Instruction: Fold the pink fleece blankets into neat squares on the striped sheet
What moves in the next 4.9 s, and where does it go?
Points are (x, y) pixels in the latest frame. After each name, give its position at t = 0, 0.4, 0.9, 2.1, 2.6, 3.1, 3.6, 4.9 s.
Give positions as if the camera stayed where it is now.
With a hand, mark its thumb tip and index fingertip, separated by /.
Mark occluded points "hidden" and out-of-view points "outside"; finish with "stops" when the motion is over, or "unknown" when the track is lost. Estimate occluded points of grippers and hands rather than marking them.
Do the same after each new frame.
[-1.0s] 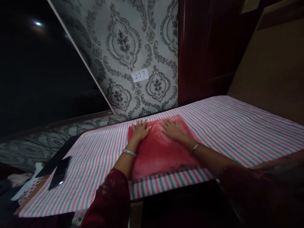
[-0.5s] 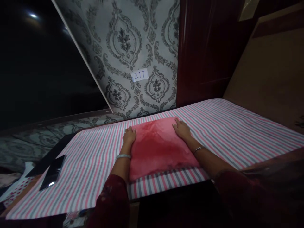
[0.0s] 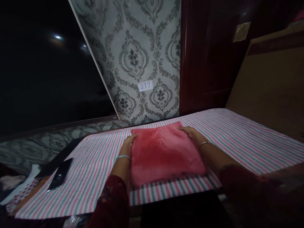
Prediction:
pink fleece blanket: (164, 153) (153, 112) (161, 146) stops
left hand: (141, 134)/(140, 135) (123, 116)/(119, 112) (127, 166)/(131, 161) (154, 157)/(149, 146) (163, 173)/(162, 158) (160, 173)/(161, 158) (167, 154)/(168, 142) (149, 138)/(143, 132)
right hand: (177, 128)/(178, 131) (185, 106)/(186, 100) (199, 153)/(193, 152) (169, 152)/(164, 145) (162, 144)/(157, 138) (167, 133)/(167, 127) (164, 148)/(162, 140) (169, 131)/(171, 126)

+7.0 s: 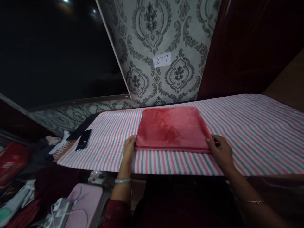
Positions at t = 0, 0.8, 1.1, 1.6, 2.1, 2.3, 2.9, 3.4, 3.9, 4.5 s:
left hand: (138, 136)/(139, 138) (144, 139)/(144, 138) (142, 138)/(143, 137) (140, 137)/(141, 137) (142, 132)/(141, 134) (144, 126)/(139, 127) (149, 114)/(148, 109) (151, 110)/(149, 108) (147, 110)/(144, 108) (147, 136)/(149, 133)
right hand: (207, 139)/(208, 137) (208, 137)/(208, 137) (209, 138)/(207, 140) (208, 129)/(205, 135) (201, 123)/(201, 127) (196, 114)/(196, 119) (192, 109)/(193, 114) (190, 108)/(191, 110) (196, 108)/(196, 110) (205, 133)/(207, 136)

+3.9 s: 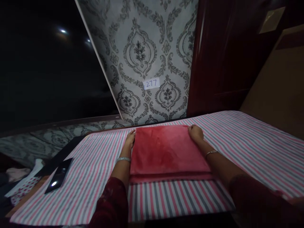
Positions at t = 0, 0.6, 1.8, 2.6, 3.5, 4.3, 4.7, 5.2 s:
left hand: (141, 131)/(137, 128) (142, 165)/(144, 160) (136, 173)/(136, 169) (137, 172)/(135, 172) (140, 167)/(138, 165) (140, 164)/(136, 168) (137, 157)/(137, 164) (142, 158)/(135, 153)
right hand: (189, 127)/(189, 129) (204, 157)/(205, 158) (212, 173)/(215, 172) (208, 170)/(210, 171) (212, 167)/(212, 167) (210, 168)/(209, 165) (209, 154)/(203, 155) (205, 154)/(204, 145)

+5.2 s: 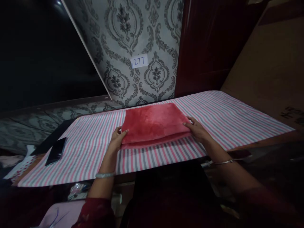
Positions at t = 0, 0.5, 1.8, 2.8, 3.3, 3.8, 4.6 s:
pink fleece blanket: (154, 124) (155, 127) (155, 127) (155, 127) (155, 127) (154, 128) (169, 133)
left hand: (130, 130)/(124, 128) (138, 130)/(130, 120) (158, 139)/(157, 127) (147, 117)/(141, 111) (136, 121)/(130, 114) unknown
right hand: (182, 123)/(183, 118) (175, 126)/(178, 114) (170, 106)/(168, 105) (160, 116)/(160, 109) (169, 117)/(170, 110) (179, 125)/(179, 120) (212, 127)/(208, 129)

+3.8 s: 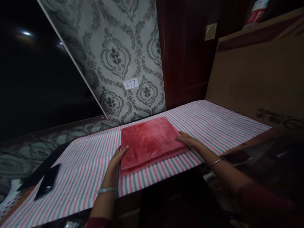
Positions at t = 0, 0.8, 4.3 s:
pink fleece blanket: (150, 142) (163, 146) hidden
right hand: (173, 136)/(173, 132) (203, 135)/(200, 137) unknown

